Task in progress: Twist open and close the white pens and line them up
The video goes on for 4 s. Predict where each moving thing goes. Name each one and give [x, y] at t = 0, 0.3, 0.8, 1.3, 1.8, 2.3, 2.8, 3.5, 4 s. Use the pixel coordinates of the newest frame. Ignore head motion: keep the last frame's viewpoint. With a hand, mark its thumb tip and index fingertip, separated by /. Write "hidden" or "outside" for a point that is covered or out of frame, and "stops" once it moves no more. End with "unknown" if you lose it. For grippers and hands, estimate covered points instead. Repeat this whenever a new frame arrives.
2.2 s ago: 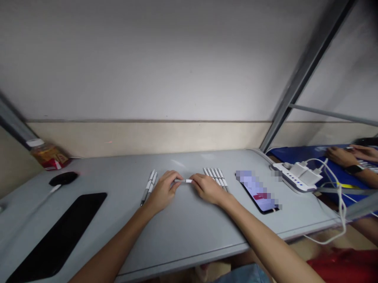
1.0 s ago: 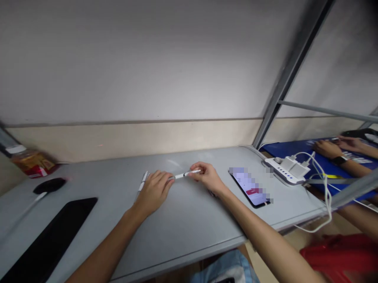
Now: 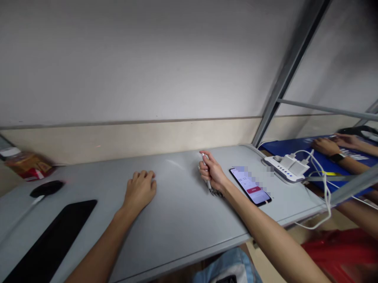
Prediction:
white pen with gray grip: [207, 173] [204, 171] [203, 181] hidden hidden hidden [199, 174] stops
white pen with gray grip: hidden hidden [152, 178] [163, 181] [182, 170] [184, 175] [187, 183] [186, 182] [183, 184]
left hand: [154, 181]/[153, 178] [153, 180]/[152, 177] [153, 181]/[153, 178] [167, 181]/[171, 179] [180, 175]/[180, 176] [180, 180]/[181, 180] [184, 187]/[185, 187] [180, 187]/[181, 191] [176, 186]/[179, 193]
right hand: [204, 156]/[202, 155] [201, 157]/[200, 158] [195, 170]/[196, 167] [189, 177]/[188, 169] [191, 171]/[189, 171] [190, 175]/[187, 176] [188, 188]/[189, 188] [186, 184]/[191, 193] [187, 187]/[187, 186]

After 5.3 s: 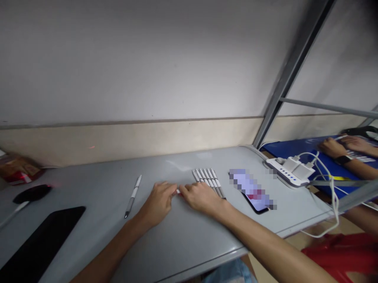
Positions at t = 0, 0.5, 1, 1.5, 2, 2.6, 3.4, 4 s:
white pen with gray grip: [178, 191] [179, 188] [179, 187] [180, 188] [184, 181] [173, 176] [178, 177] [179, 181]
left hand: [171, 193]/[175, 200] [176, 191]/[178, 192] [178, 191]/[179, 191] [176, 189]/[176, 195] [176, 187]/[183, 183] [168, 181]/[173, 179] [169, 183]/[175, 181] [175, 183]/[177, 189]
right hand: [184, 194]/[183, 193] [185, 189]/[182, 188] [182, 189]/[181, 186] [185, 186]/[181, 187] [192, 179]/[186, 180] [192, 174]/[188, 173] [191, 178]/[184, 175] [186, 181]/[182, 181]

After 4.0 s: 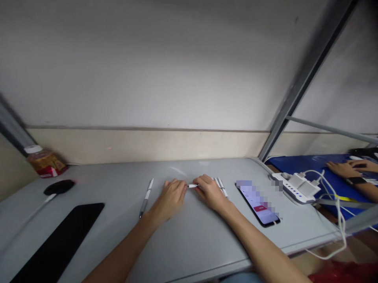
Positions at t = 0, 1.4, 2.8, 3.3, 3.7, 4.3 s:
white pen with gray grip: [190, 186] [188, 189] [217, 187] [218, 187] [213, 184] [201, 191]
left hand: [187, 187]/[188, 193] [186, 190]/[187, 192] [172, 182]/[171, 182] [159, 179]/[154, 178] stops
right hand: [196, 187]/[193, 187] [194, 192]/[193, 193] [215, 168]/[213, 167] [215, 168]/[212, 166] [211, 172]/[205, 168] [201, 185]/[198, 182]

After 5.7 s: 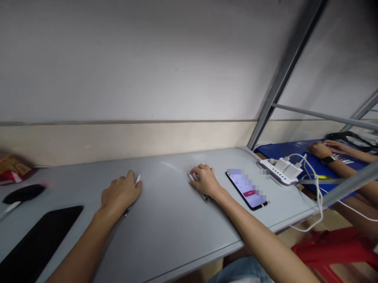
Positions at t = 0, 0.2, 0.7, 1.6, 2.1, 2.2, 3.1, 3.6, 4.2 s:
white pen with gray grip: [132, 195] [133, 194] [157, 180] [178, 180] [177, 178] [176, 181] [176, 181] [177, 181] [179, 183]
left hand: [140, 180]/[135, 179] [138, 185]/[137, 182] [159, 181]/[162, 178] [168, 183]/[170, 186] [167, 182]/[168, 188] [169, 182]/[169, 187] [169, 183]/[169, 188] [171, 183]/[169, 190] [174, 186]/[172, 193]
right hand: [191, 182]/[191, 174] [191, 182]/[191, 175] [185, 180]/[186, 172] [185, 176]/[187, 188] [183, 181]/[182, 180] [184, 180]/[184, 183] [186, 180]/[183, 179] [190, 182]/[184, 181] [194, 181]/[184, 182]

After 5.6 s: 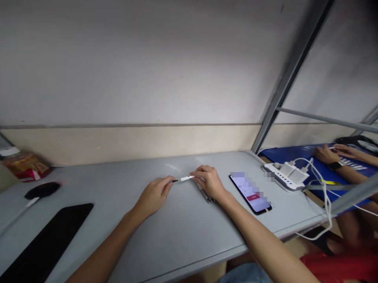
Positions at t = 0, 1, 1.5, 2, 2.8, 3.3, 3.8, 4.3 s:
white pen with gray grip: [182, 179] [181, 181] [182, 182] [181, 182] [180, 183] [184, 179] [209, 178] [209, 176]
left hand: [173, 184]/[178, 183] [174, 184]/[177, 186] [174, 184]/[176, 187] [173, 184]/[175, 188] [173, 185]/[171, 193] [175, 185]/[178, 189] [174, 184]/[177, 188] [157, 175]/[157, 176]
right hand: [195, 178]/[190, 175] [191, 183]/[190, 182] [192, 181]/[192, 184] [192, 180]/[193, 187] [190, 185]/[188, 182] [192, 175]/[192, 179] [208, 161]/[205, 160] [208, 161]/[205, 157]

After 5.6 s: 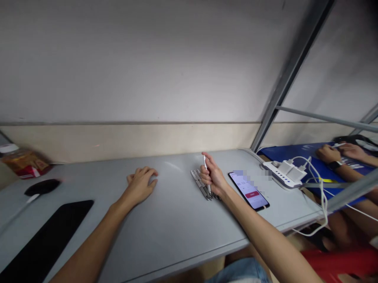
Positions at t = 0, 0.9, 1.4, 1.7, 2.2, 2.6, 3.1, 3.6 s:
white pen with gray grip: [207, 175] [192, 183] [195, 186] hidden hidden hidden hidden hidden
bunch of white pens: [203, 185] [203, 185] [201, 180] [199, 179] [203, 181] [198, 182] [190, 176] [184, 168]
left hand: [155, 180]/[158, 177] [156, 180]/[159, 177] [156, 180]/[159, 178] [157, 180]/[160, 178] [157, 181]/[160, 179] [159, 181]/[163, 178] [166, 180]/[168, 178] [168, 179]/[170, 176]
right hand: [207, 159]/[204, 158] [183, 174]/[183, 174] [191, 185]/[203, 166] [194, 183]/[203, 167] [199, 188]/[202, 168] [200, 190]/[194, 173] [180, 171]/[186, 163] [175, 173]/[181, 160]

